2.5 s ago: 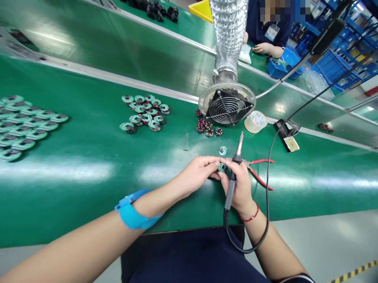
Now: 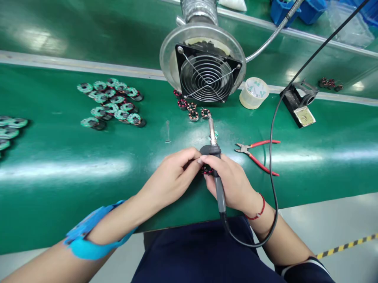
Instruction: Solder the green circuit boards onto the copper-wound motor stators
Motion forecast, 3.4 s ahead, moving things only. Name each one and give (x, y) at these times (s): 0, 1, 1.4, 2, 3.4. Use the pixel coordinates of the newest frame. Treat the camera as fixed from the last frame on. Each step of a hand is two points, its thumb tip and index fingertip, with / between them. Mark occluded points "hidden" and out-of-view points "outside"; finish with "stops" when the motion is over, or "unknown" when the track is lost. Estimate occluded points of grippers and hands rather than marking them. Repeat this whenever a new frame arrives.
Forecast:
soldering iron with grey grip: (217, 169) (223, 155) (247, 148) (238, 154) (219, 153)
copper-wound motor stator: (207, 168) (212, 150) (207, 152) hidden hidden
round green circuit board: (213, 137) (213, 137) (213, 135) (222, 144) (206, 155)
left hand: (204, 158)/(196, 171) (184, 143)/(182, 148) (211, 137)/(213, 132) (220, 144)/(213, 141) (204, 159)/(209, 154)
right hand: (209, 171)/(196, 158) (212, 157)/(204, 142) (233, 144)/(233, 129) (220, 151)/(221, 136) (208, 159)/(197, 140)

